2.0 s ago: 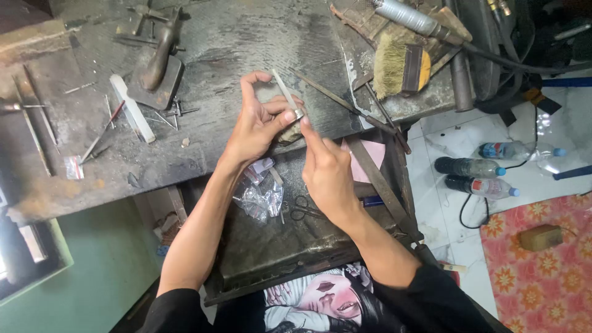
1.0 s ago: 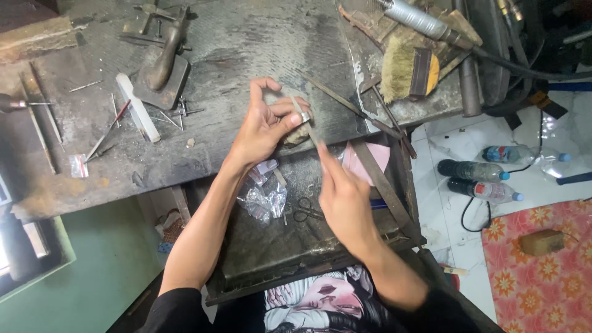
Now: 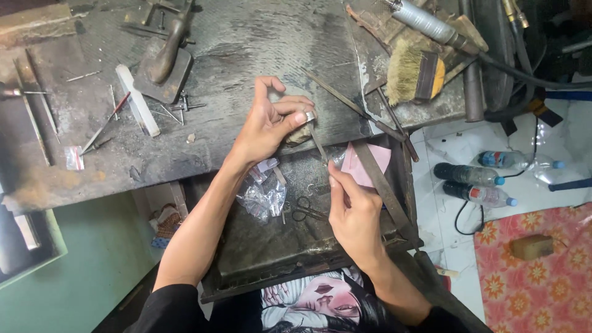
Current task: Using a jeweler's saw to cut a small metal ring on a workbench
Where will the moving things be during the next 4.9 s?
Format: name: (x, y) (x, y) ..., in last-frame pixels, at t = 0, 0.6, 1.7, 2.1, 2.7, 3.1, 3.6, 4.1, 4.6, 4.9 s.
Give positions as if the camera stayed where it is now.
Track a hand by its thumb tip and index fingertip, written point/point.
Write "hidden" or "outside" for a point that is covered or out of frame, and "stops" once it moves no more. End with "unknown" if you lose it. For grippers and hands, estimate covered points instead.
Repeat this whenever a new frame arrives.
red-handled needle file: (323, 154) (314, 127) (322, 156) (311, 127) (312, 123) (311, 125) (312, 126) (308, 115) (308, 113) (323, 144)
right hand: (336, 182)/(327, 170) (326, 155)/(319, 143) (331, 179)/(322, 169) (326, 157)/(314, 141) (332, 152)/(316, 137) (328, 152)/(315, 137) (328, 155)/(315, 139) (322, 146)/(312, 137) (322, 140)/(313, 128) (333, 168)/(326, 159)

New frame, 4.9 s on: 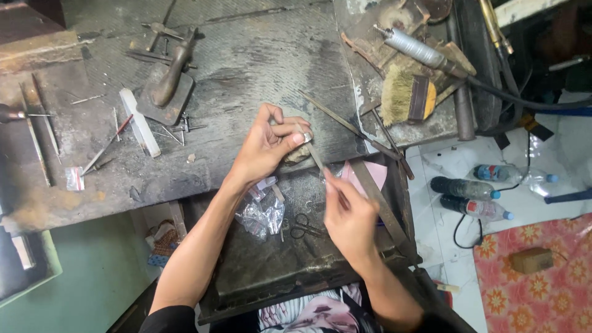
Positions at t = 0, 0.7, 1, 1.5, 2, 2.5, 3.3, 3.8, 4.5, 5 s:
red-handled needle file: (319, 164) (317, 161) (304, 132) (304, 133) (305, 135) (306, 139) (319, 156) (320, 164) (309, 138) (307, 135)
left hand: (300, 137)/(281, 121) (299, 137)/(279, 123) (300, 136)/(280, 124) (301, 136)/(281, 125) (300, 135)/(282, 124) (302, 138)/(284, 124) (300, 135)/(298, 106) (303, 137)/(306, 128) (301, 140)/(284, 107) (303, 141)/(286, 114)
right hand: (330, 187)/(323, 178) (325, 185)/(319, 172) (316, 159)/(308, 149) (314, 165)/(308, 154) (317, 161)/(308, 152) (319, 163)/(310, 152) (337, 179)/(331, 164) (333, 188)/(328, 172) (322, 159)/(314, 147) (320, 161)/(312, 149)

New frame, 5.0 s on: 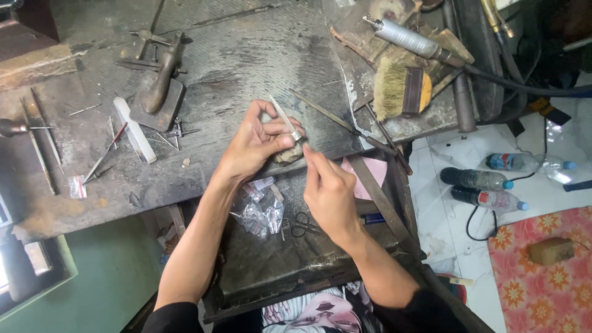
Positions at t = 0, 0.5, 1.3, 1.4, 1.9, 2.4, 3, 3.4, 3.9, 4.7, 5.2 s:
small silver ring: (296, 136) (296, 138) (295, 136) (295, 135) (295, 136) (295, 134) (280, 131) (275, 128) (264, 122) (271, 127) (269, 132)
red-handled needle file: (296, 136) (301, 151) (294, 135) (306, 159) (314, 180) (315, 169) (336, 170) (321, 170) (322, 158) (310, 147) (313, 148)
left hand: (293, 141)/(276, 115) (293, 140)/(273, 121) (294, 141)/(271, 125) (294, 141)/(270, 126) (294, 141)/(270, 127) (292, 138)/(268, 126) (273, 125)/(273, 120) (268, 121)/(278, 113) (261, 125)/(261, 112) (276, 133)/(273, 128) (271, 134)/(273, 133)
right hand: (310, 161)/(301, 149) (319, 179)/(310, 169) (309, 159)/(298, 148) (320, 189)/(309, 176) (326, 206)/(317, 193) (328, 192)/(318, 182) (355, 199)/(344, 185) (329, 203)/(328, 182) (328, 181)/(329, 167) (321, 165)/(319, 156) (326, 168)/(326, 157)

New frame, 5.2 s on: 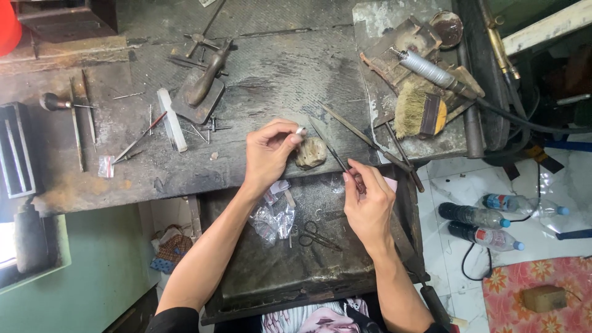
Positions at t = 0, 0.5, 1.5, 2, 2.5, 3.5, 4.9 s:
small silver ring: (301, 131) (302, 128) (306, 135) (288, 148) stops
red-handled needle file: (335, 154) (334, 155) (322, 129) stops
jeweler's saw with wooden handle: (209, 46) (209, 46) (210, 46) (210, 46) (205, 75) (295, 248) (356, 226)
left hand: (303, 133)/(304, 133) (308, 137)/(305, 128) (312, 144)/(301, 137) (241, 78)/(214, 64) (213, 106)/(209, 97) (239, 259)/(240, 260) (293, 151)/(292, 138)
right hand: (347, 173)/(348, 162) (346, 177)/(347, 166) (382, 170)/(386, 160) (385, 188)/(386, 180) (380, 202)/(382, 189) (334, 272)/(341, 293) (356, 244)/(354, 223)

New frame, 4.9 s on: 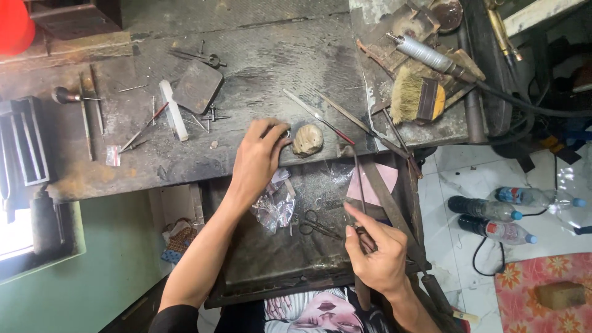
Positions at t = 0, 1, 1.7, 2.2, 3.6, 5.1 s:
small silver ring: (286, 134) (306, 160) (305, 163) (308, 171) hidden (282, 230)
jeweler's saw with wooden handle: (352, 211) (344, 213) (346, 214) (346, 218) (278, 232) (280, 227)
left hand: (288, 137)/(287, 125) (302, 167)/(303, 153) (303, 170)/(305, 155) (309, 176)/(311, 161) outside/(295, 324) (313, 304)/(286, 315)
right hand: (350, 227)/(347, 206) (342, 230)/(338, 211) (344, 232)/(339, 212) (343, 235)/(337, 215) (274, 237)/(267, 215) (282, 170)/(282, 172)

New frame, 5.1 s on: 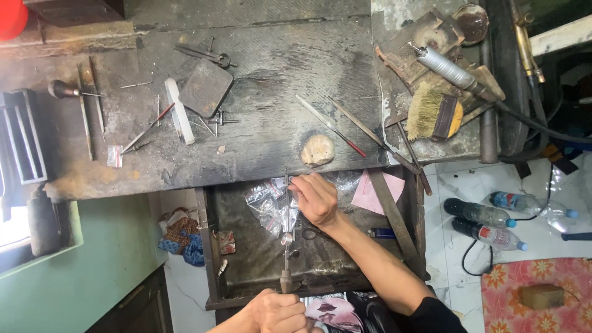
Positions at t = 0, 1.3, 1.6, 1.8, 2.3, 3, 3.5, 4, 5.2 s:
small silver ring: (287, 239) (279, 240) (286, 237) (296, 237) (360, 239) (325, 207) (309, 213) (303, 221) (359, 167)
jeweler's saw with wooden handle: (287, 239) (282, 241) (287, 241) (297, 244) (379, 223) (340, 200) (321, 210) (313, 215) (374, 161)
white wax candle stick: (179, 111) (179, 111) (179, 111) (179, 111) (178, 114) (237, 177) (297, 198) (274, 199) (186, 103)
left hand: (317, 318)/(290, 326) (288, 304)/(272, 310) (308, 312)/(292, 322) (337, 327)/(329, 323) (203, 142)/(189, 147) (233, 207)/(231, 192) (281, 222)/(285, 212) (262, 209)/(268, 204) (232, 132)/(228, 103)
right hand: (291, 180)/(291, 182) (285, 178)/(297, 193) (298, 195)/(297, 189) (308, 261)/(305, 276) (346, 275)/(343, 274) (330, 231)/(336, 215) (320, 234)/(321, 220) (314, 243)/(316, 231) (369, 230)/(384, 185)

